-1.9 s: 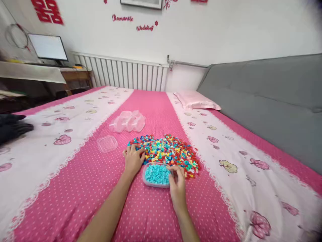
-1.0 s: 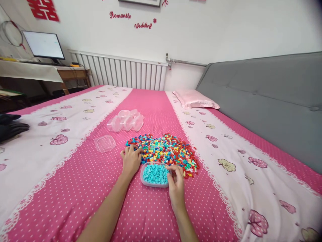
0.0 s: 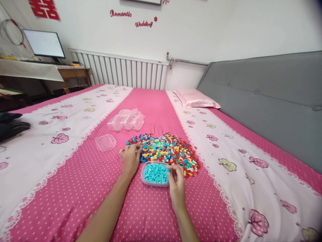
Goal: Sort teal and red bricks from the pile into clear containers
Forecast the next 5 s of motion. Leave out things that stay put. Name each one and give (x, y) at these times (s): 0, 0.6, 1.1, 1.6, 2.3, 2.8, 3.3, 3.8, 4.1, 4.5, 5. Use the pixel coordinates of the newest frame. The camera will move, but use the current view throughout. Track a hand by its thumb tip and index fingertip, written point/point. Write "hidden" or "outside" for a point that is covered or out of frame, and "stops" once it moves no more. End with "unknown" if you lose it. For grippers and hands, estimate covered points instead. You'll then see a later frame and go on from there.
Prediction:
clear container of teal bricks: (155, 174) (156, 174) (162, 173) (163, 173) (161, 172) (159, 173) (155, 173) stops
left hand: (142, 149)/(139, 144) (146, 151)/(144, 149) (165, 174)/(167, 178) (164, 173)/(167, 178) (161, 175)/(164, 180) (153, 162)/(153, 158) (154, 180)/(148, 161) (151, 181)/(147, 164) stops
right hand: (169, 171)/(167, 169) (174, 169)/(168, 168) (174, 169)/(168, 168) (174, 168)/(168, 168) (173, 169)/(168, 168) (174, 168)/(168, 167) (172, 169)/(167, 167) (183, 154)/(181, 150) (179, 156)/(176, 150) (179, 157)/(177, 151) (183, 155)/(179, 150)

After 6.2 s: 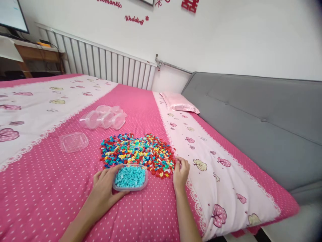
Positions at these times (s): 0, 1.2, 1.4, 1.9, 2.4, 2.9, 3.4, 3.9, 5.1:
clear container of teal bricks: (130, 177) (130, 180) (130, 179) (130, 180) (131, 177) (124, 176) (118, 169) (117, 168) (121, 169)
left hand: (125, 186)/(122, 168) (126, 188)/(123, 169) (126, 188)/(123, 169) (128, 189)/(124, 169) (126, 187)/(122, 166) (121, 184)/(118, 167) (116, 177)/(109, 164) (113, 175)/(105, 161) (115, 176)/(110, 162)
right hand: (179, 161)/(175, 158) (150, 158)/(148, 158) (148, 160)/(146, 162) (140, 176)/(137, 179) (152, 162)/(148, 163) (156, 170)/(151, 171) (155, 171)/(149, 171) (157, 171)/(153, 165) (146, 164)/(143, 161)

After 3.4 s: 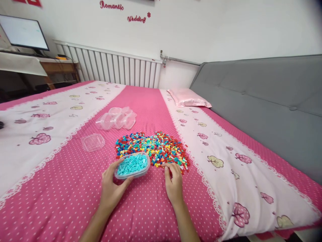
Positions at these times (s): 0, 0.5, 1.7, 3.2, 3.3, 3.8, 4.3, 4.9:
clear container of teal bricks: (132, 165) (132, 164) (136, 165) (141, 176) (141, 176) (144, 178) (147, 186) (146, 181)
left hand: (131, 173)/(124, 161) (129, 171)/(120, 158) (130, 172)/(125, 159) (140, 184)/(132, 164) (140, 184)/(132, 164) (141, 187)/(134, 165) (146, 204)/(141, 171) (145, 193)/(138, 167)
right hand: (167, 167)/(161, 167) (169, 167)/(166, 162) (159, 160)/(155, 157) (152, 172)/(148, 176) (152, 172)/(147, 175) (176, 159)/(172, 158) (175, 163)/(171, 162) (175, 164)/(170, 163)

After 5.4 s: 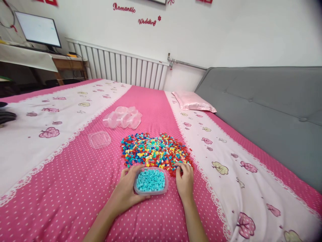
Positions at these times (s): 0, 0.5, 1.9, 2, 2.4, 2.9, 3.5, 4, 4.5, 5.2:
right hand: (179, 167)/(174, 166) (179, 166)/(174, 165) (159, 156)/(157, 156) (160, 156)/(158, 156) (161, 154)/(161, 158) (146, 168)/(141, 172) (147, 170)/(141, 170) (149, 174)/(141, 174) (148, 175)/(141, 167) (148, 177)/(143, 168)

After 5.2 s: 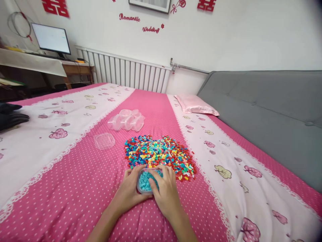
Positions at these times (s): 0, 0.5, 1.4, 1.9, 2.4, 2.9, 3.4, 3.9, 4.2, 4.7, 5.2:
left hand: (150, 191)/(147, 168) (149, 192)/(146, 167) (148, 191)/(146, 167) (151, 191)/(146, 167) (151, 192)/(147, 168) (152, 193)/(147, 169) (152, 192)/(147, 169) (151, 191)/(147, 168) (148, 187)/(145, 166) (146, 186)/(144, 165) (145, 186)/(143, 166)
right hand: (151, 178)/(146, 169) (163, 149)/(159, 147) (171, 148)/(171, 151) (176, 170)/(173, 168) (153, 178)/(150, 178) (155, 177)/(147, 178) (158, 180)/(148, 178) (176, 170)/(169, 167) (173, 172)/(166, 170) (171, 172)/(164, 171) (166, 151)/(166, 150)

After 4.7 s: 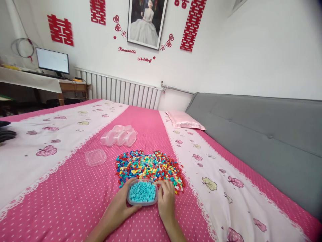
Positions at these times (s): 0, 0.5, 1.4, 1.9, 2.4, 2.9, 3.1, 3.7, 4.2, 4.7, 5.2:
right hand: (162, 186)/(155, 185) (158, 165)/(158, 164) (160, 163)/(159, 163) (166, 159)/(164, 163) (150, 167)/(147, 172) (142, 183)/(138, 181) (139, 185)/(136, 183) (162, 162)/(158, 164) (160, 164)/(159, 166) (162, 160)/(162, 163) (145, 178)/(147, 179)

